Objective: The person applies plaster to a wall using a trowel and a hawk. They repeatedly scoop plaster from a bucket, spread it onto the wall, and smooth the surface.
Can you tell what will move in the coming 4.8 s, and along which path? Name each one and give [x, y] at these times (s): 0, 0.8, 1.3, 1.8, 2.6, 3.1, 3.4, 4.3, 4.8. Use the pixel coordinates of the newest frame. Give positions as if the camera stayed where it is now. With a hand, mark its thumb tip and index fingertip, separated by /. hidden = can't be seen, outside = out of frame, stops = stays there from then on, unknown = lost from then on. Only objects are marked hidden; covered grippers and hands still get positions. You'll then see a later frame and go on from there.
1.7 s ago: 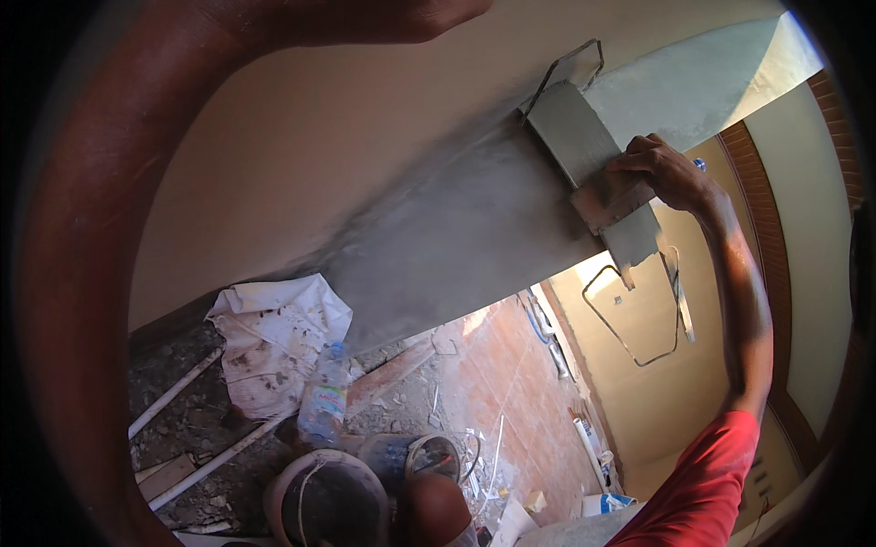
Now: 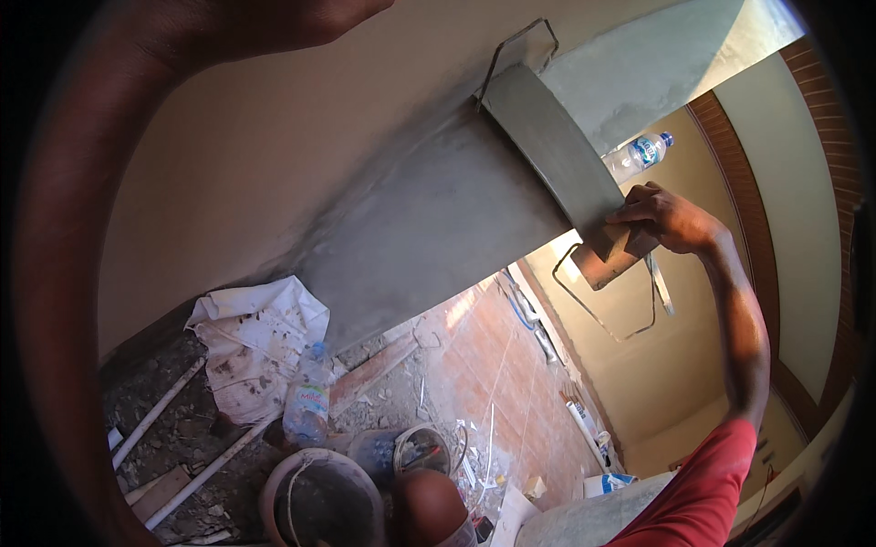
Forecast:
rectangular plastering trowel: [610, 253] [521, 86] [521, 106] [601, 240] [599, 93] [609, 104] [644, 130] [522, 95] [573, 175]
right hand: [643, 227]/[614, 216] [562, 71]/[526, 54] [568, 86]/[535, 81] [628, 218]/[605, 211] [628, 93]/[610, 76] [637, 93]/[613, 77] [669, 123]/[645, 103] [553, 75]/[523, 62] [605, 148]/[575, 142]

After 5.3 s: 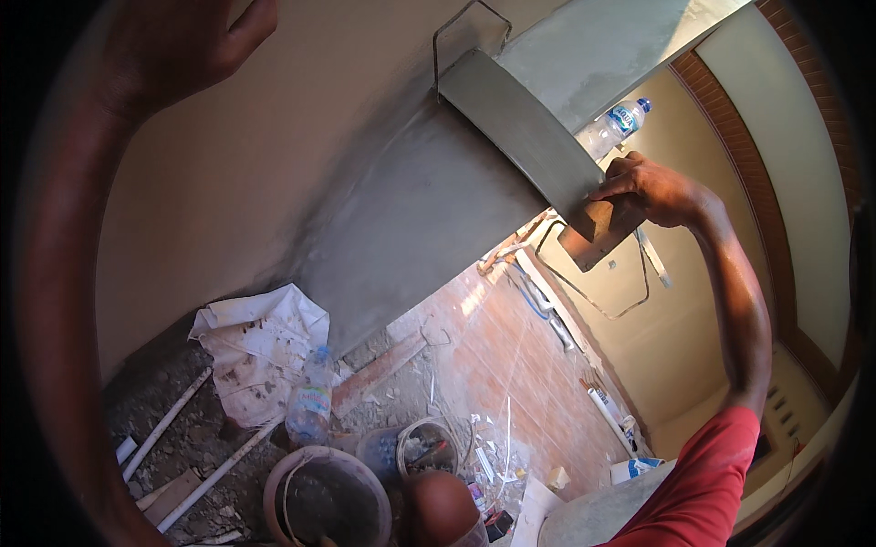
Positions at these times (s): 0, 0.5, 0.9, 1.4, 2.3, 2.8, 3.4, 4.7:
rectangular plastering trowel: [600, 231] [671, 256] [580, 360] [495, 384] [348, 434] [346, 430] [355, 428] [367, 419]
rusty putty knife with black handle: hidden hidden hidden hidden hidden [434, 467] [434, 467] [478, 444]
right hand: [624, 201]/[599, 194] [702, 270]/[677, 241] [596, 386]/[579, 362] [520, 400]/[503, 386] [460, 452]/[446, 445] [483, 449]/[486, 449] [434, 456]/[432, 453] [495, 462]/[484, 447]

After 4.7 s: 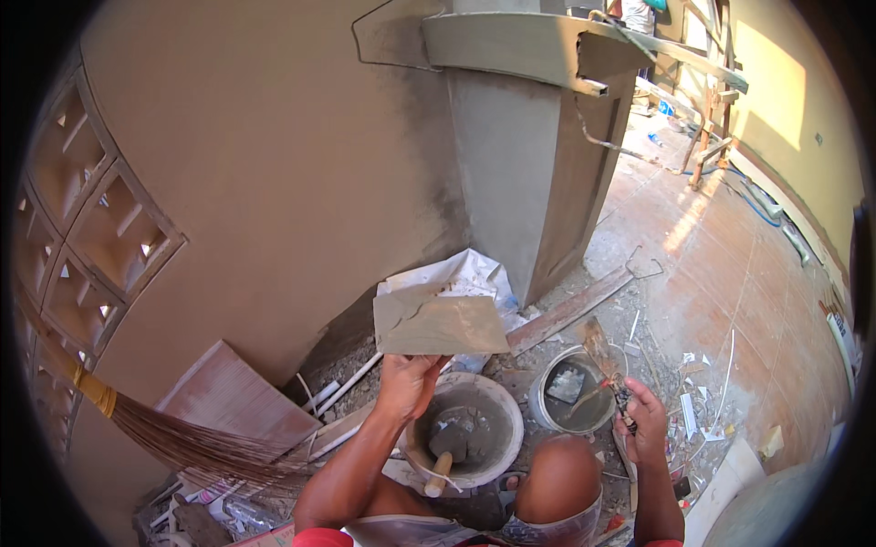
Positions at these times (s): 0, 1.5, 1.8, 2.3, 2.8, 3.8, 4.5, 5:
rectangular plastering trowel: [438, 324] [424, 328] [418, 327] [403, 315] [400, 309] [395, 307] [392, 307] [382, 310]
rusty putty knife with black handle: [610, 375] [549, 359] [571, 345] [583, 213] [576, 154] [558, 118] [516, 144] [529, 141]
left hand: [440, 346]/[431, 316] [430, 355]/[427, 340] [428, 352]/[424, 334] [414, 334]/[391, 306] [412, 326]/[392, 301] [404, 323]/[386, 300] [402, 322]/[382, 295] [391, 324]/[374, 299]
right hand: [631, 402]/[628, 382] [564, 396]/[564, 367] [571, 389]/[583, 351] [577, 257]/[588, 215] [555, 182]/[579, 150] [539, 139]/[562, 116] [535, 163]/[507, 149] [545, 154]/[518, 144]

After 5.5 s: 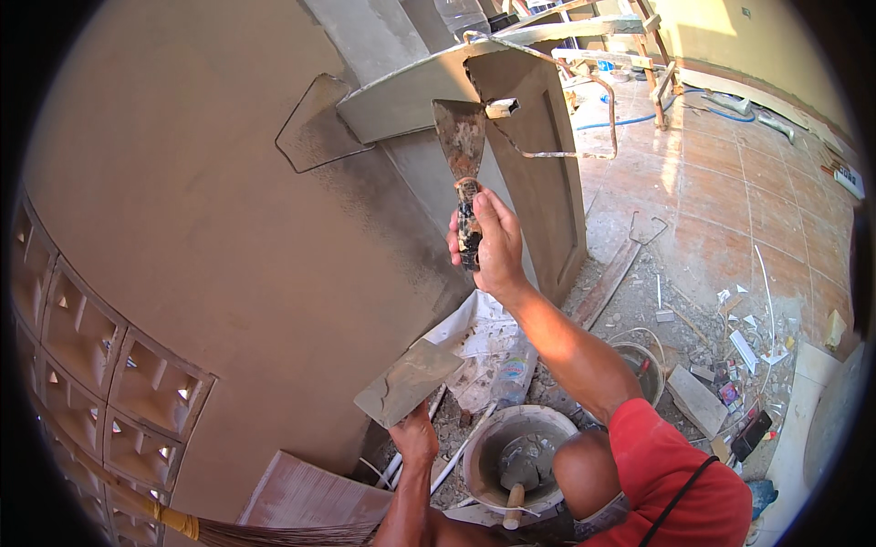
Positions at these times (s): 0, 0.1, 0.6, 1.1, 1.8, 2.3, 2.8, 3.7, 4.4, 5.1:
rusty putty knife with black handle: [467, 185] [466, 183] [468, 177] [469, 180] [468, 178] [469, 171] [469, 160] [470, 146] [471, 143] [484, 214]
right hand: [483, 193]/[459, 193] [483, 191]/[459, 192] [484, 186]/[460, 185] [486, 187]/[457, 187] [485, 186]/[457, 186] [485, 179]/[459, 178] [485, 167]/[461, 166] [485, 155]/[462, 153] [486, 151]/[462, 150] [500, 218]/[476, 217]

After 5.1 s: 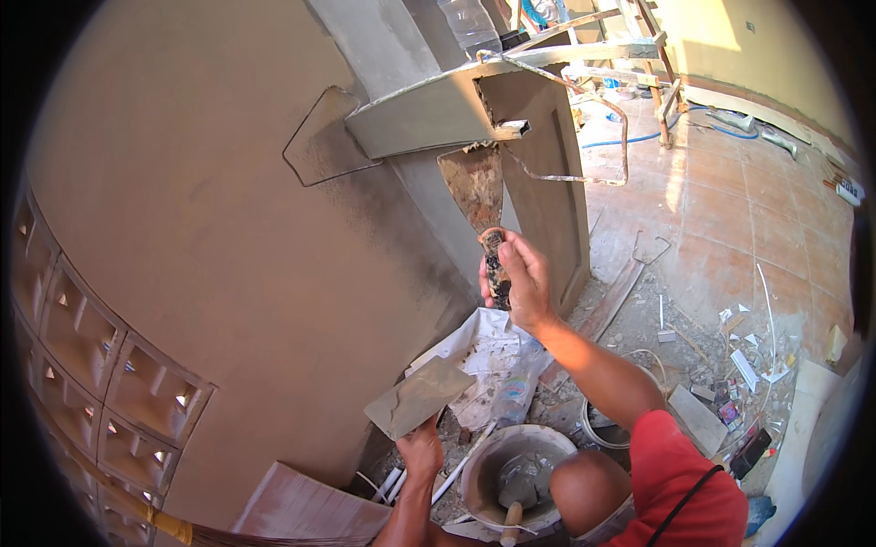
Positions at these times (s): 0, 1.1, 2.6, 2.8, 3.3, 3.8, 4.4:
rusty putty knife with black handle: [491, 235] [484, 222] [525, 367] [517, 378] [506, 391] [524, 398] [523, 394]
left hand: [430, 409]/[406, 391] [430, 410]/[403, 391] [427, 414]/[400, 399] [435, 417]/[415, 402] [443, 415]/[430, 402] [455, 419]/[445, 408] [453, 422]/[441, 408]
right hand: [507, 240]/[483, 237] [498, 230]/[477, 228] [534, 377]/[519, 366] [530, 389]/[513, 374] [518, 412]/[506, 396] [532, 416]/[522, 400] [532, 413]/[521, 394]

